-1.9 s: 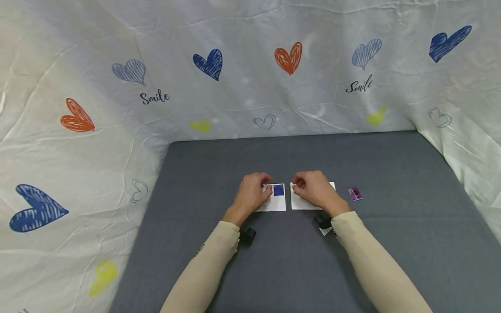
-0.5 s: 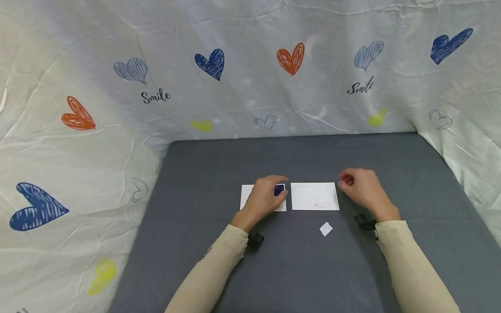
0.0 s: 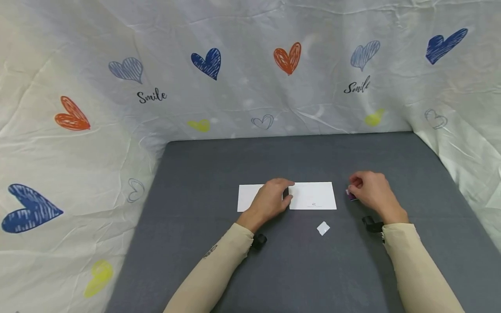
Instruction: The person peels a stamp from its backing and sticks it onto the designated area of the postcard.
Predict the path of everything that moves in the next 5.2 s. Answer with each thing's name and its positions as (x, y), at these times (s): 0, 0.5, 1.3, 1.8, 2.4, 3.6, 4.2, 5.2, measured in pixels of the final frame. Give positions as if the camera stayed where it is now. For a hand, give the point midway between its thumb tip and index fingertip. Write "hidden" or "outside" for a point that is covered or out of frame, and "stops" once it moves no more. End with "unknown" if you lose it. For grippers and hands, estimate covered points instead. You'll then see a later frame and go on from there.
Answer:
purple postage stamp: (351, 194) (351, 194) (352, 191) (353, 192) (353, 191) (346, 191) (336, 190) (311, 195)
right hand: (332, 183) (335, 188) (333, 190) (334, 190) (336, 185) (329, 186) (320, 185) (296, 190)

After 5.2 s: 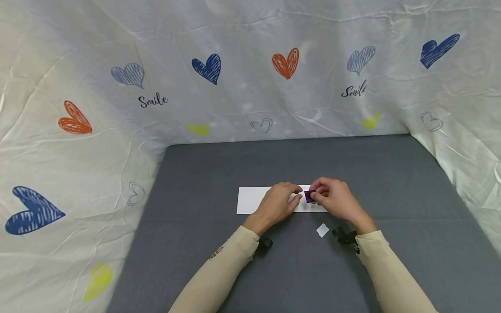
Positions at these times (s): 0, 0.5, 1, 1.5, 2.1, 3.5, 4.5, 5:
right hand: (295, 192) (291, 196) (292, 196) (292, 198) (292, 200) (287, 199) stops

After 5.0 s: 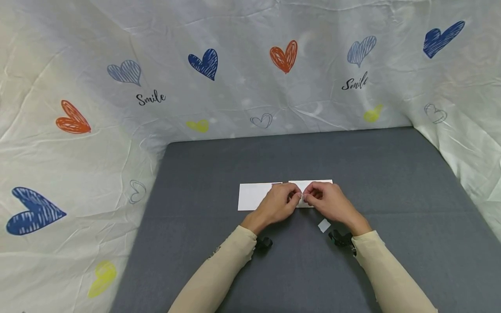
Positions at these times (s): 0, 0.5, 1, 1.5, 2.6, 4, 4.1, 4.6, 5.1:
white stamp backing paper: hidden hidden (305, 196) (310, 196) (340, 211) (334, 225) stops
right hand: (288, 196) (290, 196) (291, 195) (298, 194) (326, 209) (320, 216) (318, 214) (304, 205) (292, 201)

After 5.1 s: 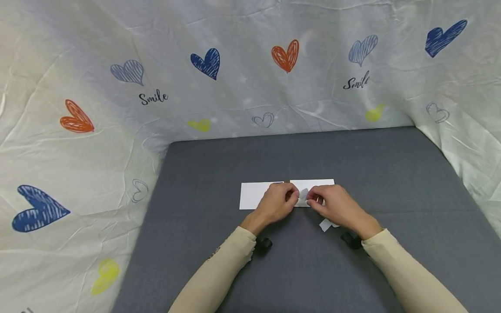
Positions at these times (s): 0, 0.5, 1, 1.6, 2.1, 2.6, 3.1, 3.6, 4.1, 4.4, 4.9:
purple postage stamp: (304, 195) (303, 196) (302, 197) (302, 198) (304, 197) (313, 189) (324, 178) (329, 180) (329, 184) stops
left hand: (281, 193) (284, 195) (283, 194) (280, 193) (282, 192) (289, 184) (300, 173) (306, 175) (305, 180) stops
right hand: (293, 200) (288, 200) (289, 199) (291, 200) (294, 196) (302, 186) (314, 176) (320, 177) (318, 181) stops

